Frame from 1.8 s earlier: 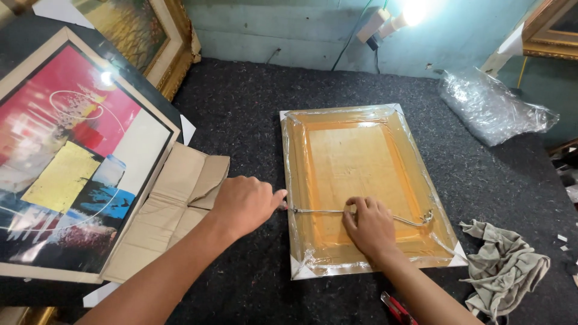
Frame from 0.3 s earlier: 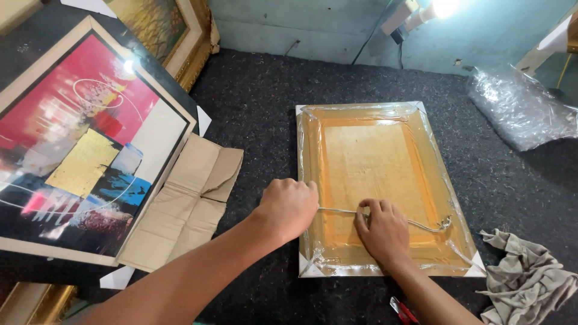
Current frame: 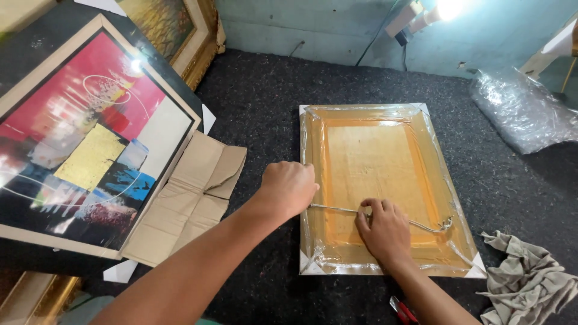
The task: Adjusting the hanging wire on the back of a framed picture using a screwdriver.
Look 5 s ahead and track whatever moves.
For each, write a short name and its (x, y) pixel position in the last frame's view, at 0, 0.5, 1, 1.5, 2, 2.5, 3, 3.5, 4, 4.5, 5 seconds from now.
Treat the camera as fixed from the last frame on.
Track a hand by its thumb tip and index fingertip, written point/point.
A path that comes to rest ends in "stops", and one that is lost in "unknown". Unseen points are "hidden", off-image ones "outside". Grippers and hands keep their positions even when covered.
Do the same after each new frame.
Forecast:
red and black screwdriver: hidden hidden (303, 198) (294, 194) (285, 191) (276, 188) (247, 196) (273, 207) (284, 193) (280, 205) (269, 216)
left hand: (307, 188)/(300, 184) (291, 191)/(288, 203) (296, 199)/(297, 185) (297, 192)/(287, 192) (290, 189)/(286, 196) (274, 183)/(271, 181) (232, 203)/(237, 195) (262, 226)/(269, 215) (287, 221)/(289, 205) (287, 223)/(291, 203) (255, 228)/(265, 212)

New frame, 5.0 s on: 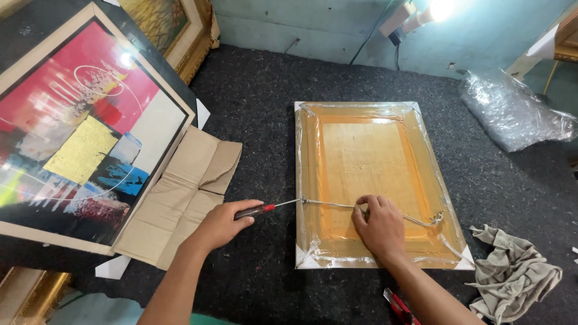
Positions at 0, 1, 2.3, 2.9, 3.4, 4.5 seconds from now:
red and black screwdriver: (265, 209) (271, 207) (281, 209) (286, 201) hidden hidden
left hand: (251, 220)/(261, 205) (257, 213)/(261, 205) (271, 218)/(285, 206) (279, 201)/(286, 202) (287, 188)/(288, 194) (300, 191)/(300, 192)

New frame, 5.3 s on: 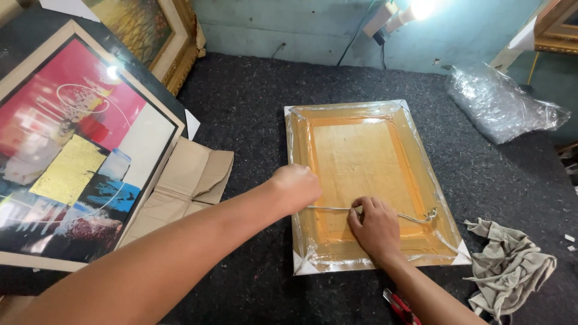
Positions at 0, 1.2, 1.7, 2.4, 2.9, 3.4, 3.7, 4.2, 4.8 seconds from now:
red and black screwdriver: hidden (284, 203) (295, 203) (295, 204) (293, 202) (296, 202) (291, 199) stops
left hand: (299, 189)/(297, 198) (282, 199)/(264, 209) (288, 198)/(280, 197) (290, 202)/(290, 189) (291, 194)/(276, 180) (289, 201)/(279, 194) (285, 184)/(276, 183) (282, 193)/(283, 186) (287, 191)/(284, 172)

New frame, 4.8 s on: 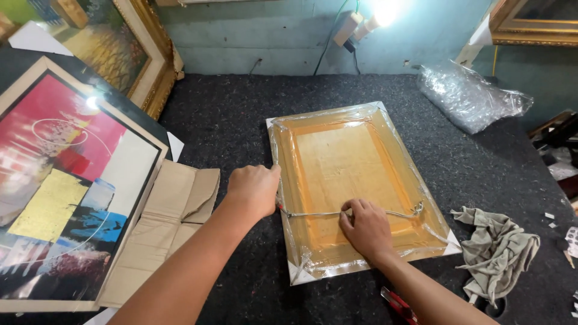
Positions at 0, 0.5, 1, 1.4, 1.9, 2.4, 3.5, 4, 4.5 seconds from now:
red and black screwdriver: (279, 206) (284, 209) (282, 208) (269, 217) (276, 212) stops
left hand: (273, 201)/(269, 182) (277, 193)/(267, 199) (263, 202)/(266, 197) (258, 212)/(245, 225) (268, 211)/(260, 210) (275, 207)/(250, 196) (257, 215)/(261, 212) (275, 202)/(253, 206) (271, 197)/(255, 208)

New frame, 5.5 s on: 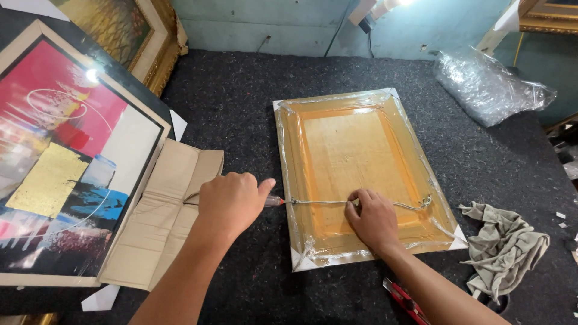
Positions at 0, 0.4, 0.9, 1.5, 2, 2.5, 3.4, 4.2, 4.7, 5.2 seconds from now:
red and black screwdriver: (275, 201) (262, 208) (267, 216) (256, 202) (256, 201) (255, 201) (264, 209) (260, 219) (259, 214) (261, 212)
left hand: (267, 186)/(247, 196) (245, 205)/(235, 214) (257, 234)/(251, 229) (246, 221)/(244, 219) (245, 222)/(244, 217) (244, 222)/(242, 221) (250, 226)/(248, 219) (245, 235)/(242, 222) (243, 229)/(240, 217) (244, 226)/(241, 215)
right hand: (348, 205)/(351, 201) (347, 205)/(350, 202) (348, 198)/(348, 201) (286, 196)/(290, 199) (289, 202)/(285, 202) (290, 198)/(288, 202) (316, 205)/(316, 198) (327, 206)/(323, 197) stops

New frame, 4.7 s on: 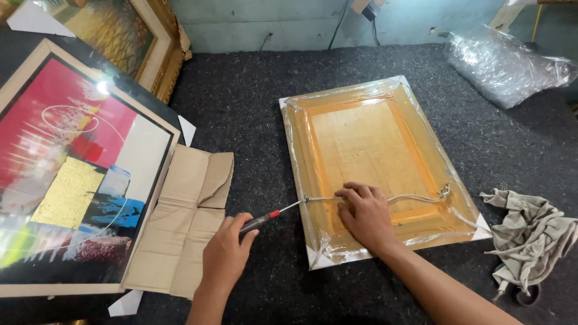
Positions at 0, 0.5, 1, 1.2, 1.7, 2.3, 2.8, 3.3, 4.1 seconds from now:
red and black screwdriver: (271, 216) (273, 214) (277, 210) (284, 206) (296, 199) (278, 219) (250, 216) (253, 213) (358, 201)
hanging wire with metal hanger: (377, 198) (377, 198) (377, 198) (377, 198) (377, 198) (377, 198) (378, 199) (380, 198) (410, 201)
left hand: (256, 231)/(252, 220) (257, 229)/(254, 218) (264, 223)/(261, 211) (274, 214)/(267, 212) (293, 195)/(271, 203) (268, 240)/(259, 231) (253, 235)/(254, 240) (255, 233)/(255, 238) (379, 229)/(376, 216)
right hand: (341, 204)/(336, 194) (341, 205)/(337, 195) (341, 207)/(336, 196) (340, 206)/(336, 195) (341, 206)/(337, 195) (340, 206)/(336, 195) (302, 205)/(305, 198) (311, 197)/(310, 192) (383, 218)/(393, 215)

